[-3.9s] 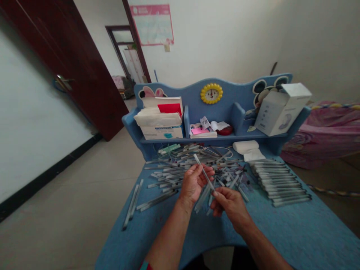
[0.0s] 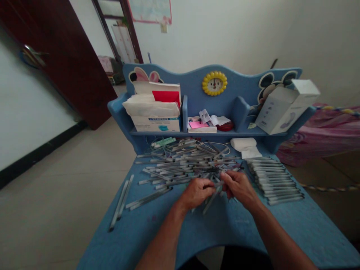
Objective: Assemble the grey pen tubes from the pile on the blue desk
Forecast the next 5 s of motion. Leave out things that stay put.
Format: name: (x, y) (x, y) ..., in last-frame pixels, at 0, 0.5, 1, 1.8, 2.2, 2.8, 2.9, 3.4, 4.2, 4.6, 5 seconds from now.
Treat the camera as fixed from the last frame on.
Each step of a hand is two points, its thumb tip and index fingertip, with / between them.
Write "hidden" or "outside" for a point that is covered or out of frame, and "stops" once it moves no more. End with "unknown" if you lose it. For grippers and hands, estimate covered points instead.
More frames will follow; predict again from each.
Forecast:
grey pen tube: (206, 187) (227, 222) (168, 225) hidden hidden hidden hidden hidden hidden hidden hidden
grey pen tube: hidden hidden hidden hidden hidden hidden (200, 191) (201, 208) (205, 180) (208, 175) (200, 173)
left hand: (213, 190)/(215, 192) (227, 226)/(223, 231) (168, 236)/(172, 244) (196, 179)/(198, 180) (190, 179)/(192, 181) (203, 175)/(203, 176) (206, 175)/(205, 175) (216, 198)/(218, 196) (206, 177)/(208, 179) (210, 172)/(210, 176) (200, 169)/(202, 174)
right hand: (223, 172)/(224, 184) (233, 226)/(242, 236) (260, 229)/(268, 243) (228, 175)/(226, 175) (217, 196)/(213, 193) (216, 189)/(212, 182) (216, 188)/(213, 182) (221, 186)/(226, 203) (225, 191)/(219, 202) (219, 193)/(222, 203) (216, 187)/(214, 198)

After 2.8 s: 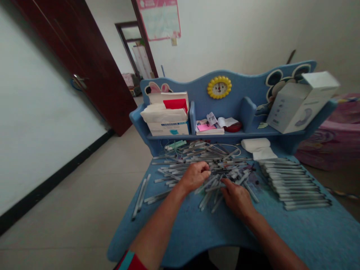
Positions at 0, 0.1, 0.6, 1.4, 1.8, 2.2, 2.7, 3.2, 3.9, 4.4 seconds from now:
grey pen tube: hidden (206, 189) (207, 204) (211, 178) (215, 175) (207, 173) (207, 174) (206, 174) (204, 172) (203, 172)
left hand: (209, 174)/(210, 175) (212, 174)/(212, 174) (221, 196)/(224, 194) (212, 176)/(214, 178) (216, 171)/(217, 175) (207, 168)/(209, 173) (206, 169)/(209, 173) (207, 169)/(209, 173) (203, 167)/(205, 172) (201, 167)/(203, 171)
right hand: (224, 188)/(220, 182) (224, 187)/(221, 181) (226, 184)/(232, 201) (231, 190)/(226, 200) (226, 192)/(229, 202) (222, 186)/(221, 196) (219, 188)/(222, 191) (219, 187)/(224, 190) (222, 188)/(227, 190) (218, 185)/(223, 184)

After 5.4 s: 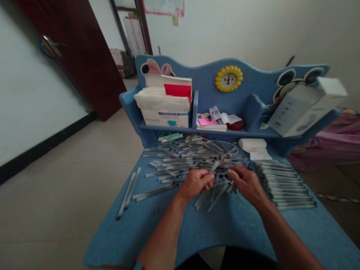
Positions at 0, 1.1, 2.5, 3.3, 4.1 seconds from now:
grey pen tube: (211, 172) (198, 223) hidden hidden hidden
grey pen tube: hidden hidden hidden (222, 196) (213, 176)
left hand: (214, 177)/(213, 186) (192, 229)/(191, 239) (196, 184)/(198, 184) (225, 189)/(222, 183) (213, 165)/(216, 171)
right hand: (229, 171)/(227, 171) (270, 234)/(271, 235) (225, 191)/(222, 188) (230, 216)/(220, 224) (219, 187)/(218, 202)

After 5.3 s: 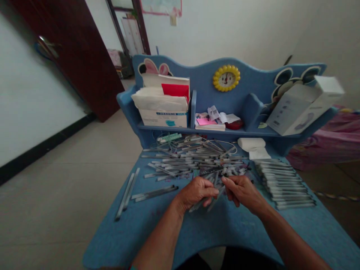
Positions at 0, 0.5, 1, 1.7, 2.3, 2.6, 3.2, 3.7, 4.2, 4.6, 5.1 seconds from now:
grey pen tube: (204, 200) (208, 207) (207, 210) (206, 209) (206, 209) (206, 210) (206, 211) (206, 210) (206, 210) (198, 203) hidden
thin pen refill with dark tip: hidden hidden hidden hidden hidden hidden hidden hidden hidden (230, 186) (220, 179)
left hand: (219, 192)/(216, 200) (224, 204)/(219, 211) (224, 209)/(218, 214) (222, 208)/(217, 213) (222, 206)/(218, 213) (222, 209)/(218, 214) (223, 209)/(219, 216) (223, 207)/(218, 216) (223, 208)/(218, 216) (212, 203)/(207, 205) (202, 185)/(199, 187)
right hand: (222, 179)/(229, 198) (227, 192)/(233, 209) (228, 202)/(225, 202) (225, 196)/(226, 200) (225, 194)/(230, 206) (227, 202)/(227, 201) (225, 197)/(230, 208) (234, 202)/(233, 199) (226, 200)/(226, 201) (247, 180)/(249, 183) (236, 172)/(236, 173)

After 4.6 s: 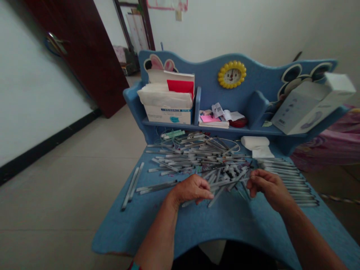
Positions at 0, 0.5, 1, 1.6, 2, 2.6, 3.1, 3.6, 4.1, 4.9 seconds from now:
grey pen tube: hidden hidden hidden hidden (161, 194) (191, 217) (213, 189) (215, 177) (212, 173) (198, 169)
thin pen refill with dark tip: (232, 182) (222, 175) (214, 173) hidden hidden hidden hidden hidden hidden hidden
left hand: (213, 198)/(208, 199) (204, 181)/(201, 182) (198, 179)/(197, 181) (160, 195)/(163, 195) (161, 196)/(164, 196) (198, 220)/(198, 217) (198, 185)/(205, 184) (209, 168)/(211, 169) (211, 162)/(212, 165) (198, 160)/(197, 163)
right hand: (249, 177)/(250, 180) (238, 169)/(238, 170) unknown

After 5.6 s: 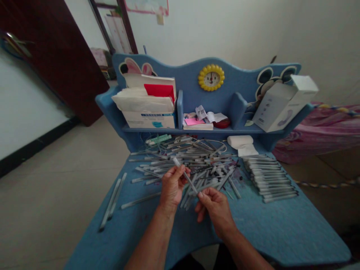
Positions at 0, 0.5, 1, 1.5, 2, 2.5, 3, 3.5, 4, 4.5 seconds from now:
grey pen tube: (186, 176) (187, 176) (187, 175) (187, 175) (185, 175) (167, 169) (187, 178) (190, 178) stops
left hand: (186, 167)/(184, 170) (186, 167)/(184, 169) (185, 167)/(183, 169) (185, 167)/(183, 169) (183, 166)/(182, 169) (164, 162)/(163, 165) (185, 168)/(185, 171) (192, 170)/(194, 170) (191, 169)/(194, 172) (195, 172)/(196, 175)
right hand: (199, 192)/(200, 200) (198, 195)/(201, 198) (201, 191)/(199, 200) (199, 193)/(204, 199) (201, 194)/(201, 200) (219, 191)/(219, 195) (218, 182)/(216, 185) (215, 183)/(213, 185) (210, 183)/(207, 186) (207, 180)/(205, 179)

